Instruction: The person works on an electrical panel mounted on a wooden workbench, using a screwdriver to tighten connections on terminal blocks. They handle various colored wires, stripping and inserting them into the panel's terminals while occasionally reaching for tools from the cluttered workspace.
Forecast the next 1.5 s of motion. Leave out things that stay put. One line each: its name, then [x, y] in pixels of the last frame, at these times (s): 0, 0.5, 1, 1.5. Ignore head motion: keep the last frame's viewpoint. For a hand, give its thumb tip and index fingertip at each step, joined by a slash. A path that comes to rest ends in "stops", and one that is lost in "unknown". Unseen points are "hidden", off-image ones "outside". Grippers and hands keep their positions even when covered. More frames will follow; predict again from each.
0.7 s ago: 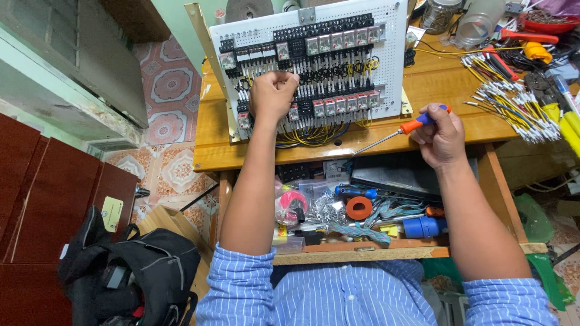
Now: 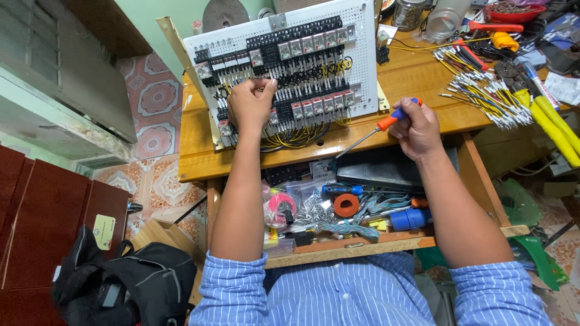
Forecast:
orange and blue handled screwdriver: [384, 125] [387, 126] [409, 140] [491, 107]
left hand: [273, 85]/[271, 85] [264, 76]/[264, 77] [308, 96]/[292, 75] [279, 157]/[272, 143]
right hand: [403, 100]/[396, 107] [408, 98]/[396, 107] [418, 91]/[403, 114] [507, 51]/[484, 62]

